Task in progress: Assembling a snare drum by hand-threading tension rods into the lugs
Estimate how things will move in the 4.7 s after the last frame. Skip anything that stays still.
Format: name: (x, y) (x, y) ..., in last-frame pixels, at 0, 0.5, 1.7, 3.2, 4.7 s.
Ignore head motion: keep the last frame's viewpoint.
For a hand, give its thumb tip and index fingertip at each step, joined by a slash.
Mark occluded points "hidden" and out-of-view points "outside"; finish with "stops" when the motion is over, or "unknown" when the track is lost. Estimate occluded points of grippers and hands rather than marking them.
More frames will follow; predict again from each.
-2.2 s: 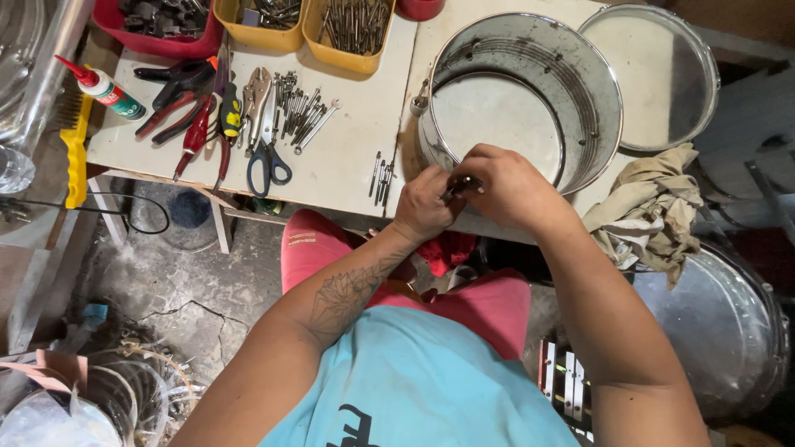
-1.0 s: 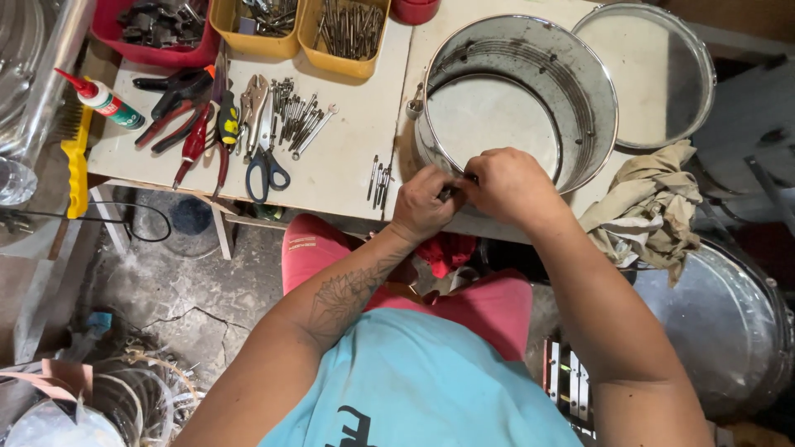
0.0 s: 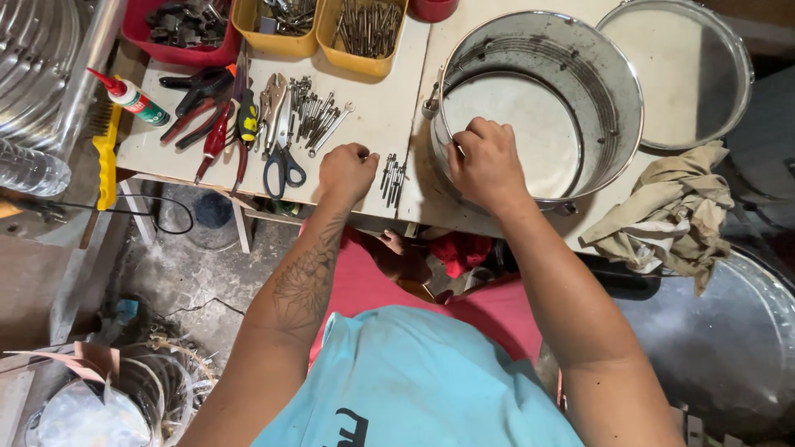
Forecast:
metal snare drum shell: (538, 112) (546, 110) (552, 110) stops
left hand: (378, 159)/(369, 157) (480, 196)/(471, 176) (489, 200)/(490, 190) (490, 199)/(494, 193) (504, 193)/(494, 193)
right hand: (450, 147)/(455, 147) (546, 193)/(547, 184) (504, 186)/(507, 182) (508, 189)/(512, 183) (502, 199)/(500, 190)

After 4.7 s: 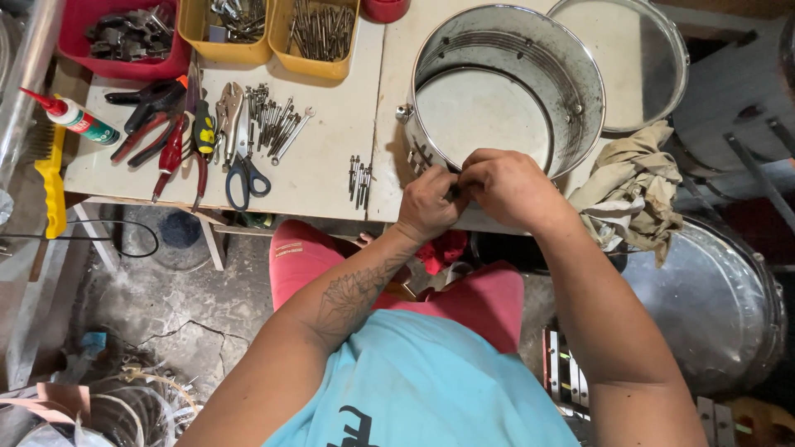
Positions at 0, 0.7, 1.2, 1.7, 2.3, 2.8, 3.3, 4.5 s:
right hand: (465, 191)/(462, 183) (464, 185)/(473, 176) (474, 185)/(476, 177) (471, 185)/(477, 179) (467, 192)/(463, 180) (469, 185)/(471, 176) (475, 180)/(479, 174) (471, 189)/(467, 174)

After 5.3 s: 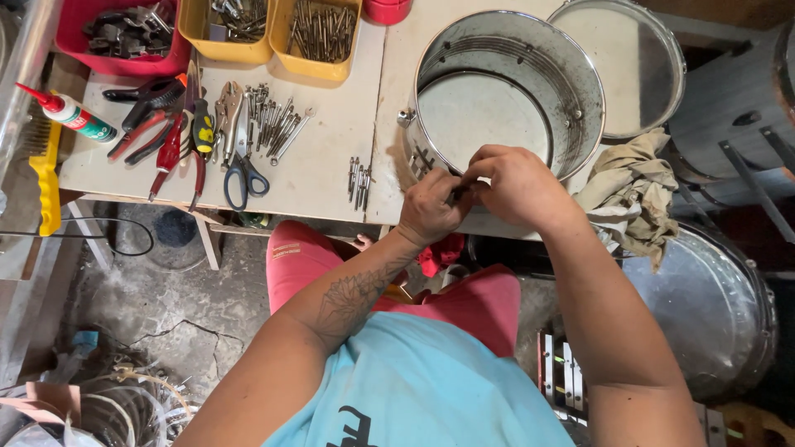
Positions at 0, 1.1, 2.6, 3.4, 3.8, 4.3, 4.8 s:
steel tension rod: hidden hidden (450, 193) (351, 152) (335, 174) (343, 178) (343, 178)
left hand: (474, 188)/(461, 187) (467, 188)/(458, 190) (457, 194)/(455, 188) (364, 172)/(357, 172) (343, 188)/(322, 180) (316, 174)/(313, 176) (308, 198)/(304, 196)
right hand: (470, 190)/(465, 181) (476, 184)/(475, 172) (464, 191)/(465, 143) (489, 159)/(491, 128) (491, 156)/(489, 134) (510, 151)/(503, 134) (467, 274)/(461, 265)

